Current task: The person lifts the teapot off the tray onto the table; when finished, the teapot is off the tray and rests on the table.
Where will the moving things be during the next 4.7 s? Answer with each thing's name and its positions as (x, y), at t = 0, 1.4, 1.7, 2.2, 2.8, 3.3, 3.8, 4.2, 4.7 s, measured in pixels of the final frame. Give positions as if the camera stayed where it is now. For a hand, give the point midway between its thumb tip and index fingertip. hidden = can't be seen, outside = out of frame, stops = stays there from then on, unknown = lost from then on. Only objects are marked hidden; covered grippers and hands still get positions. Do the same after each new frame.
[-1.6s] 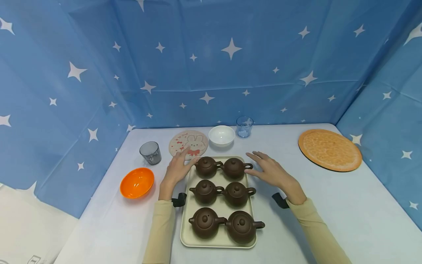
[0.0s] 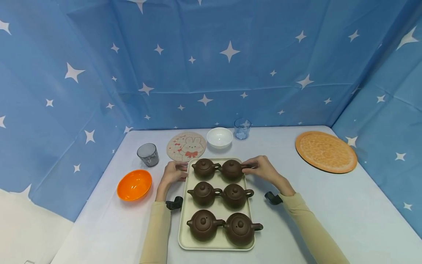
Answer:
small brown clay teapot: (231, 169) (233, 169) (240, 165) (262, 159) (283, 158) (291, 160) stops
right hand: (245, 169) (248, 168) (255, 163) (277, 157) (299, 157) (308, 159) stops

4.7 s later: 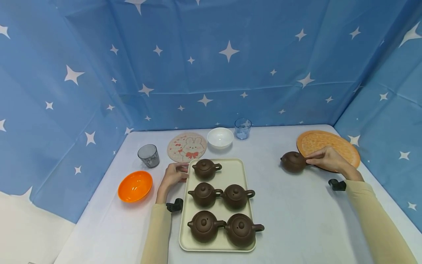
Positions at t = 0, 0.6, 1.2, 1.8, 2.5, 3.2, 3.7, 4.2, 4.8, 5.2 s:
small brown clay teapot: (205, 169) (205, 169) (205, 169) (205, 169) (205, 169) (205, 169) (204, 170) (204, 169) (213, 162) (229, 156)
right hand: (310, 161) (310, 161) (296, 145) (252, 147) (223, 163) (218, 169) (218, 168) (218, 168) (227, 161) (244, 154)

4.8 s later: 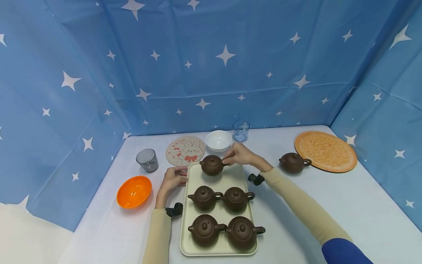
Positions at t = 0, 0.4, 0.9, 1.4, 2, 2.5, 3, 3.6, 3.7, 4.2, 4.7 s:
small brown clay teapot: (212, 165) (228, 158) (246, 156) (252, 160) (253, 163) stops
right hand: (226, 163) (243, 156) (261, 154) (267, 157) (268, 160) (268, 160) (268, 159) (260, 158) (258, 162) (253, 186) (249, 194)

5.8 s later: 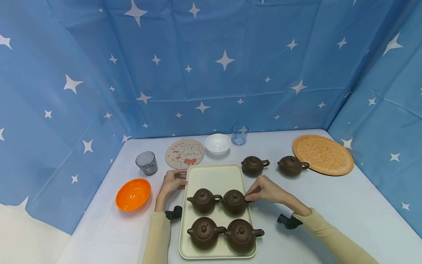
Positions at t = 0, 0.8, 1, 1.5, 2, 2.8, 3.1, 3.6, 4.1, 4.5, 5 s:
medium brown clay teapot: (234, 202) (243, 193) (252, 190) (278, 189) (296, 190) (300, 191) stops
right hand: (250, 199) (258, 192) (268, 189) (295, 188) (314, 190) (318, 188) (319, 188) (318, 188) (307, 177) (274, 178) (232, 193)

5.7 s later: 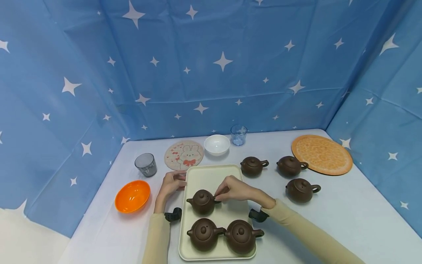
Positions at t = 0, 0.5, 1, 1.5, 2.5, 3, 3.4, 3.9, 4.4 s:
pear-shaped brown clay teapot: (202, 202) (202, 202) (203, 202) (203, 202) (219, 193) (245, 183) (256, 184) (258, 187) (258, 187)
right hand: (218, 200) (217, 201) (217, 202) (216, 201) (234, 191) (261, 181) (272, 183) stops

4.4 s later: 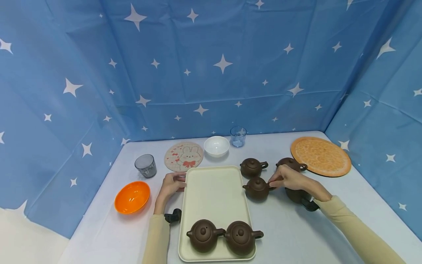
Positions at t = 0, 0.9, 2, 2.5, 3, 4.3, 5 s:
large brown clay teapot: (239, 237) (239, 237) (239, 237) (239, 237) (240, 237) (243, 237) (287, 221)
right hand: (272, 187) (273, 184) (267, 220) (262, 235) (259, 236) (261, 235) (307, 218)

